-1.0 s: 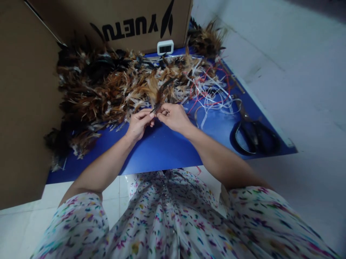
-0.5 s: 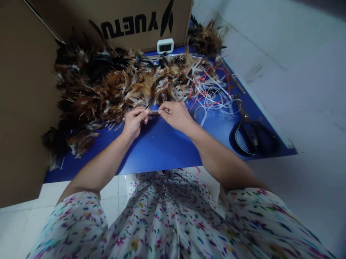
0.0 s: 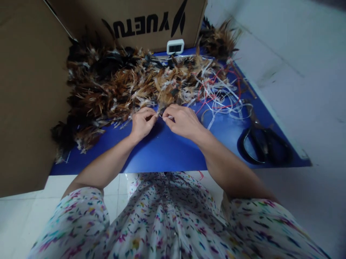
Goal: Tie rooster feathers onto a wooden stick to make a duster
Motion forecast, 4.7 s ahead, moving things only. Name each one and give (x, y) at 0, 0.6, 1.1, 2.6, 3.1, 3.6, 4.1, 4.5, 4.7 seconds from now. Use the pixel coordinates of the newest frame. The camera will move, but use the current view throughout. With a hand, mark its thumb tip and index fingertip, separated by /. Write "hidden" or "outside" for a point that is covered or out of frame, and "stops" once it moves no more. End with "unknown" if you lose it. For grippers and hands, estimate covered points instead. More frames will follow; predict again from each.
small brown and black feather bundle: (167, 102) (171, 118) (177, 100) (172, 99) (165, 92) (163, 95) (165, 99) stops
left hand: (158, 115)/(158, 118) (163, 124)/(166, 126) (162, 119)/(163, 120) (160, 117)/(160, 118) (156, 112)/(156, 113) (158, 113)/(159, 115) (157, 111)/(154, 114) (161, 113)/(156, 116) (159, 113)/(155, 116)
right hand: (167, 117)/(164, 119) (165, 114)/(164, 117) (163, 113)/(167, 115) (161, 114)/(166, 113) (153, 112)/(158, 114) (154, 108)/(162, 115) (157, 108)/(167, 113) (155, 112)/(166, 115) (155, 113)/(165, 116)

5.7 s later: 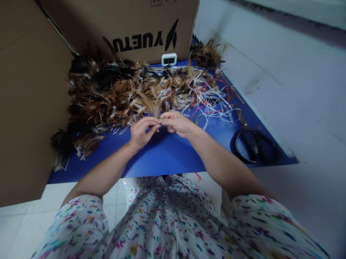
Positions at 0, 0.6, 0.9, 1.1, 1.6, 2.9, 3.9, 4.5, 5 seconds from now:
small brown and black feather bundle: (155, 110) (156, 116) (158, 117) (159, 118) (159, 119) (158, 117) (160, 118) (159, 118) (157, 118)
right hand: (155, 122)/(162, 123) (165, 123)/(164, 125) (165, 121)/(166, 124) (165, 121)/(166, 124) (163, 123)/(165, 124) (160, 123)/(160, 124) (161, 119)/(160, 119) (161, 120)/(162, 123) (159, 122)/(160, 125)

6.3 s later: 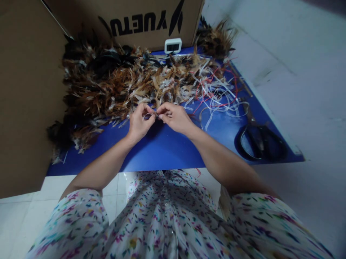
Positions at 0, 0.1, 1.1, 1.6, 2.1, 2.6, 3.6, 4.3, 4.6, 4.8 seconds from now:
left hand: (155, 116)/(150, 113) (154, 116)/(150, 113) (156, 117)/(153, 114) (156, 117)/(153, 114) (156, 117)/(153, 114) (158, 117)/(155, 115) (158, 114)/(156, 116) (158, 109)/(152, 111) (160, 112)/(153, 111) (161, 112)/(154, 113)
right hand: (161, 117)/(157, 114) (161, 117)/(157, 114) (161, 117)/(159, 113) (160, 117)/(161, 113) (162, 117)/(162, 113) (164, 115)/(163, 112) (169, 115)/(167, 113) (162, 118)/(164, 114) stops

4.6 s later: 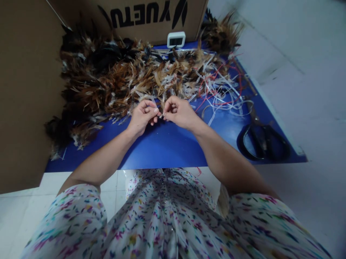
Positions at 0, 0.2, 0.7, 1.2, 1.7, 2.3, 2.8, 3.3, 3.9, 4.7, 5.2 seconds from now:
small brown and black feather bundle: (163, 104) (163, 104) (163, 105) (163, 104) (164, 98) (165, 100) (99, 89) (73, 114) (53, 133) stops
left hand: (162, 109)/(154, 108) (163, 108)/(155, 109) (163, 107)/(155, 108) (166, 113)/(161, 118) (167, 118)/(159, 115) (167, 116)/(160, 114) (106, 110)/(102, 110) unknown
right hand: (164, 116)/(166, 111) (165, 116)/(167, 110) (164, 116)/(167, 109) (162, 115)/(166, 110) (167, 107)/(170, 103) (173, 104)/(173, 99) (170, 110)/(167, 107) (170, 112)/(165, 111) (173, 105)/(169, 104) (181, 105)/(170, 104) (177, 92)/(174, 92)

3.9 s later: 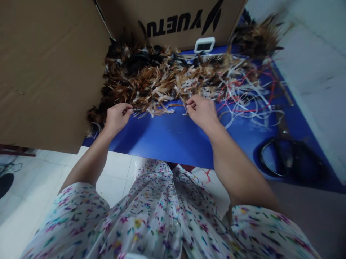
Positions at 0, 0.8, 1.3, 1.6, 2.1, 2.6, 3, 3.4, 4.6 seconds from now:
slender brown feather: hidden hidden hidden hidden (177, 109) (180, 111) (177, 117) (175, 117) (178, 112)
orange-brown feather with gray base: hidden (191, 104) (193, 99) (193, 101) (188, 101) (197, 94) (204, 88) (211, 83) (188, 98)
left hand: (130, 110)/(132, 109) (171, 110)/(170, 108) (169, 107)/(171, 105) (173, 104)/(174, 101) (178, 109)/(178, 106) (175, 108)/(176, 110) (179, 110)/(175, 115) (175, 99)/(173, 106) (181, 110)/(177, 113)
right hand: (189, 107)/(185, 105) (197, 107)/(187, 105) (194, 94)/(192, 94) (199, 85)/(198, 87) (189, 92)/(194, 97) (200, 84)/(199, 90) (206, 84)/(200, 87) (212, 83)/(203, 84) (175, 105)/(178, 107)

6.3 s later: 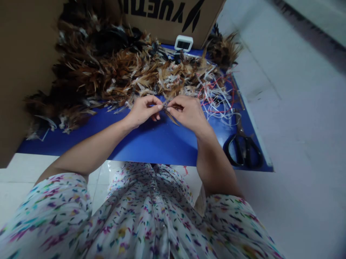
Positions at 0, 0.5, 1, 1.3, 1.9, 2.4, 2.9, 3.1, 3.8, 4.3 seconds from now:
slender brown feather: (171, 117) (168, 125) (161, 124) (158, 124) hidden hidden hidden hidden hidden (170, 114)
orange-brown feather with gray base: (171, 103) (167, 106) (166, 99) (167, 99) (171, 103) (172, 103) (173, 102) (173, 102) (172, 102) (161, 97)
left hand: (169, 105)/(161, 108) (169, 108)/(161, 109) (162, 100)/(155, 101) (161, 101)/(155, 102) (163, 106)/(159, 106) (164, 109)/(162, 111) (165, 110)/(161, 112) (166, 110)/(162, 113) (166, 112)/(163, 116) (161, 104)/(157, 107)
right hand: (168, 109)/(167, 111) (164, 111)/(164, 112) (153, 112)/(160, 106) (152, 113)/(157, 116) (160, 108)/(163, 109) (161, 105)/(162, 110) (165, 101)/(166, 107) (165, 100)/(166, 107) (163, 103)/(166, 108) (167, 102)/(168, 104)

